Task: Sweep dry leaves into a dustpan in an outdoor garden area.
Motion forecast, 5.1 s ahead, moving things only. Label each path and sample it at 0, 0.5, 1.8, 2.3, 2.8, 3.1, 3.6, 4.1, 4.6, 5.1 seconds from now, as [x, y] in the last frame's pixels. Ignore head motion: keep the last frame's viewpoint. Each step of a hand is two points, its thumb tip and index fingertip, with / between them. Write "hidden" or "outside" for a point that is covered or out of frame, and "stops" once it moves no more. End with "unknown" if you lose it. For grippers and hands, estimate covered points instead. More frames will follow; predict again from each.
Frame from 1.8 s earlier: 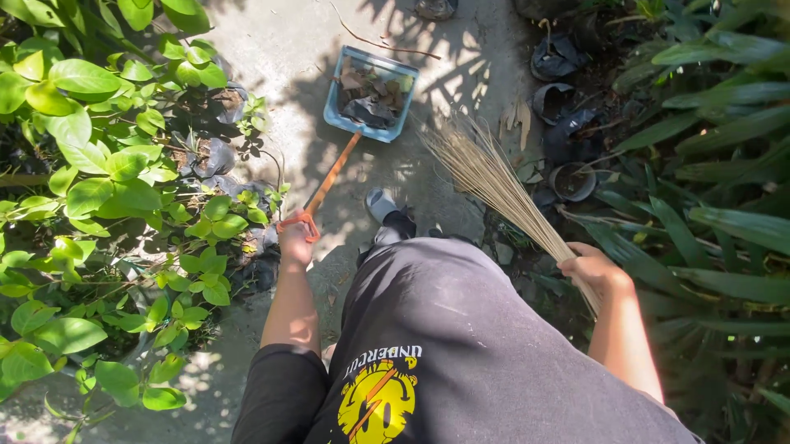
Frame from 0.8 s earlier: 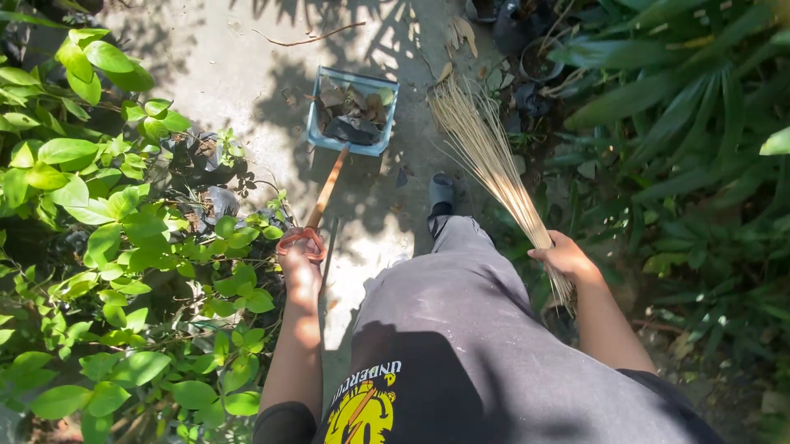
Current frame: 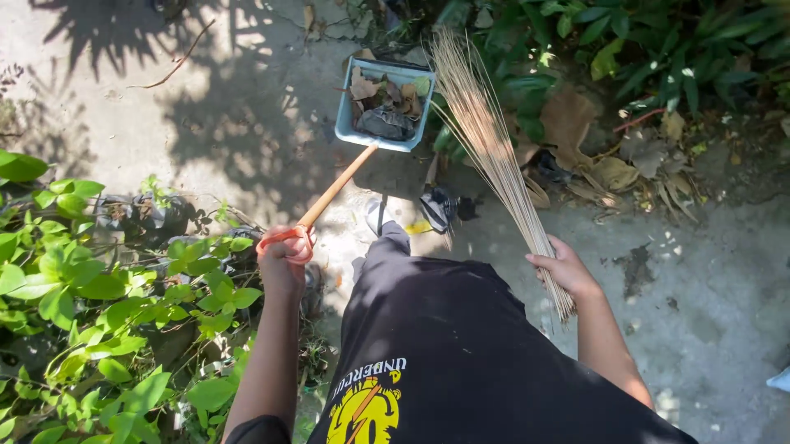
blue dustpan with orange handle: [384, 111] [540, 165] outside outside outside outside outside outside outside outside
straw stick broom: [500, 170] [674, 274] outside outside outside outside outside outside outside outside
clump of dry leaves and black plastic: [385, 107] [578, 177] outside outside outside outside outside outside outside outside
left hand: [293, 247]/[288, 228] [412, 366]/[401, 331] outside outside outside outside outside outside outside outside
right hand: [526, 259]/[529, 241] [670, 376]/[673, 353] outside outside outside outside outside outside stops

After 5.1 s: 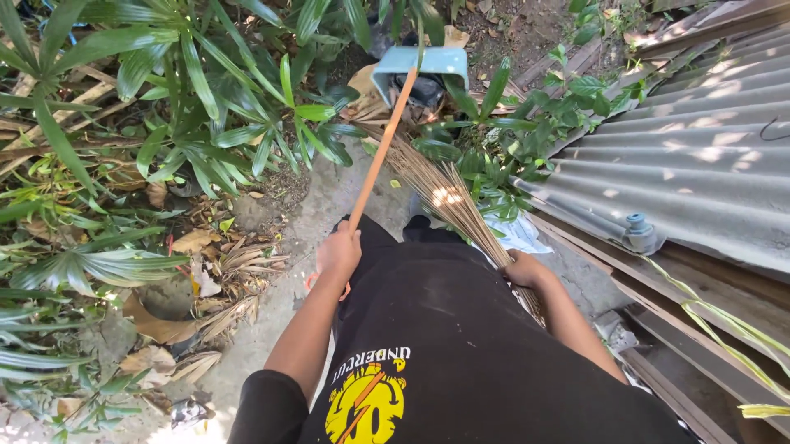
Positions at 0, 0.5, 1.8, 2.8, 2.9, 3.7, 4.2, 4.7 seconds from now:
blue dustpan with orange handle: [417, 74] [406, 40] [398, 38] [322, 216] [305, 256] outside outside outside
straw stick broom: [454, 205] [458, 206] [469, 208] [437, 240] [431, 261] [254, 387] [137, 435] outside
clump of dry leaves and black plastic: [420, 96] [403, 105] [403, 105] hidden hidden hidden hidden hidden
left hand: [359, 230]/[346, 229] [338, 232]/[326, 226] [340, 226]/[335, 228] [325, 396]/[328, 385] [323, 423]/[327, 413] outside outside outside
right hand: [500, 271]/[503, 253] [503, 270]/[506, 255] [513, 276]/[517, 258] [467, 275]/[475, 272] [453, 283]/[458, 281] [270, 379]/[281, 386] [158, 430]/[168, 425] outside

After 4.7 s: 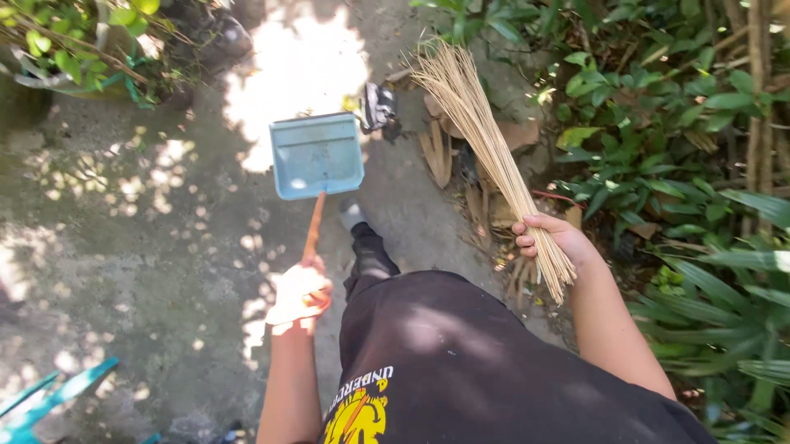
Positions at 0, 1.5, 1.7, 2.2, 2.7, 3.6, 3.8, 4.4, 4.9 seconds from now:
blue dustpan with orange handle: [317, 158] outside outside outside outside outside outside outside outside
straw stick broom: [496, 160] outside outside outside outside outside outside outside outside
left hand: [307, 264]/[313, 266] outside outside outside outside outside outside outside outside
right hand: [529, 219]/[521, 219] outside outside outside outside outside outside outside outside

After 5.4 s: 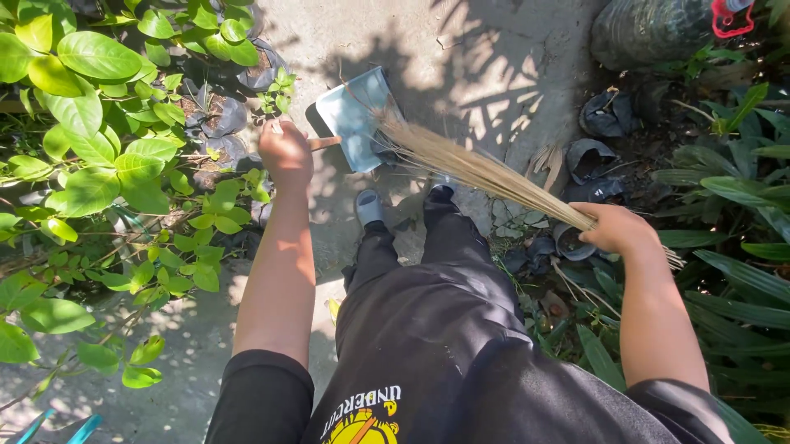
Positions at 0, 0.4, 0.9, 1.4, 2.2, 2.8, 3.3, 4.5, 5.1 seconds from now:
blue dustpan with orange handle: [358, 121] [356, 125] [348, 133] [324, 163] [323, 183] [333, 187] [330, 187] [368, 201] [340, 211]
straw stick broom: [506, 183] [524, 107] [509, 127] [503, 191] [518, 230] [458, 256] [465, 261] [499, 219] [455, 277]
thin curved twig: [370, 111] [374, 118] [374, 118] [336, 163] [356, 184] [350, 162] [348, 160] [370, 155] [370, 155]
crumpled black plastic bag: [386, 144] [387, 148] [387, 148] [361, 187] [357, 198] [361, 205] [365, 197] [382, 178] [382, 178]
left hand: [284, 120]/[292, 127] [281, 126]/[292, 129] [254, 169]/[266, 175] [262, 171]/[276, 175] [278, 177]/[285, 186] [301, 163]/[302, 171] [276, 155]/[278, 161] [302, 198]/[309, 202] [263, 219]/[263, 217]
right hand: [582, 240]/[573, 201] [544, 190]/[553, 161] [572, 210]/[577, 171] [573, 253]/[565, 211] [549, 324]/[563, 288] [496, 354]/[507, 318] [503, 334]/[512, 296] [556, 279]/[550, 251] [494, 339]/[495, 309]

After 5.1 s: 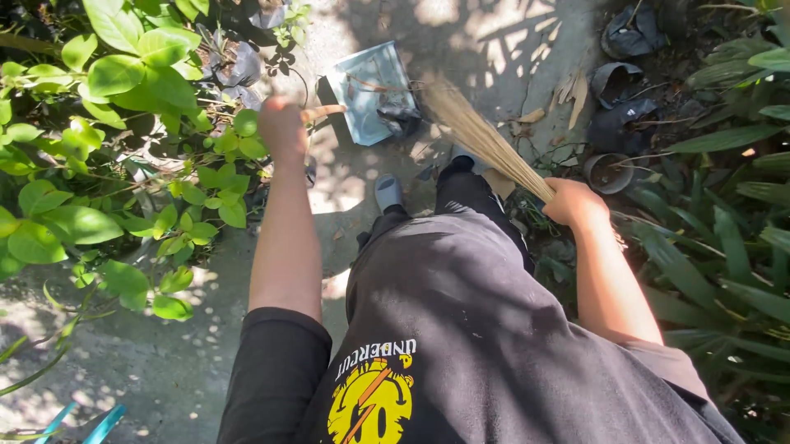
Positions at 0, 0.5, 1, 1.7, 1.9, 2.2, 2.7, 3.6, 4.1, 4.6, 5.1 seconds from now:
blue dustpan with orange handle: [369, 95] [350, 109] [361, 97] [361, 81] [371, 43] [375, 67] [401, 60] [457, 94] [483, 90] [460, 104] [436, 116]
straw stick broom: [500, 153] [474, 192] [459, 208] [530, 152] [563, 136] [588, 148] [626, 145] [620, 158] [631, 192] [574, 181] [538, 226]
thin curved twig: [383, 89] [378, 113] [381, 102] [376, 85] [389, 37] [387, 64] [417, 59] [414, 126] stops
crumpled black plastic bag: [399, 118] [392, 118] [398, 107] [400, 97] [412, 57] [405, 85] [410, 88] [406, 138] stops
left hand: [290, 104]/[289, 102] [230, 207]/[235, 203] [266, 250]/[259, 255] [317, 233]/[306, 241] [326, 236]/[315, 243] [347, 229]/[340, 232] [353, 221]/[344, 225] [360, 136]/[353, 145] [369, 109]/[348, 96] [390, 88]/[388, 88] [391, 100]/[389, 88]
right hand: [550, 211]/[547, 183] [538, 262]/[533, 220] [518, 262]/[507, 222] [567, 251]/[589, 209] [579, 241]/[606, 203] [614, 246]/[641, 214] [612, 215]/[616, 210] [614, 224]/[613, 219] [661, 269]/[661, 253] [573, 233]/[572, 233] [571, 322]/[584, 294]

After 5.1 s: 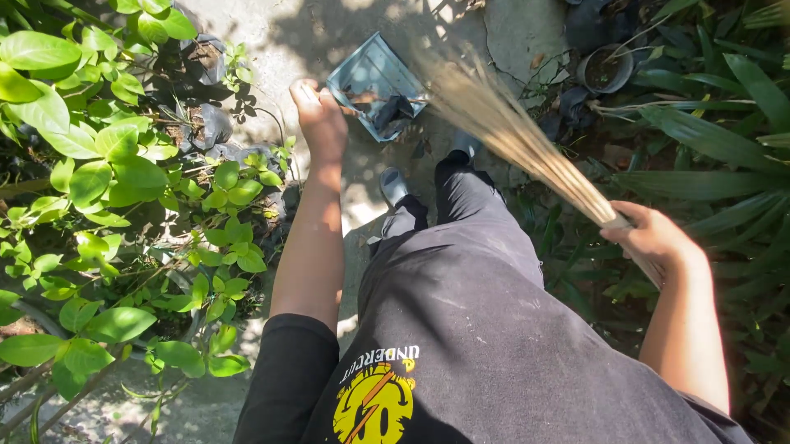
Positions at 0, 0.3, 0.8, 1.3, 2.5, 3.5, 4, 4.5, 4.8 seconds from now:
blue dustpan with orange handle: [374, 89] [374, 99] [374, 109] [374, 108] [367, 115] [350, 134] [353, 134] [363, 110] [363, 106]
straw stick broom: [531, 154] [517, 150] [537, 145] [576, 158] [536, 171] [483, 116] [555, 112] [552, 32] [524, 89]
left hand: [323, 93]/[317, 83] [308, 96]/[307, 90] [313, 80]/[316, 80] [307, 81]/[310, 81] [314, 106]/[313, 102] [254, 131]/[254, 129] [277, 124]/[274, 116] [277, 127]/[277, 128] [285, 117]/[289, 115]
right hand: [601, 238]/[607, 204] [552, 207]/[561, 182] [576, 223]/[583, 192] [615, 242]/[630, 208] [592, 241]/[586, 203] [534, 179]/[529, 157] [600, 196]/[612, 154] [615, 83]/[620, 66] [614, 134]/[605, 114]

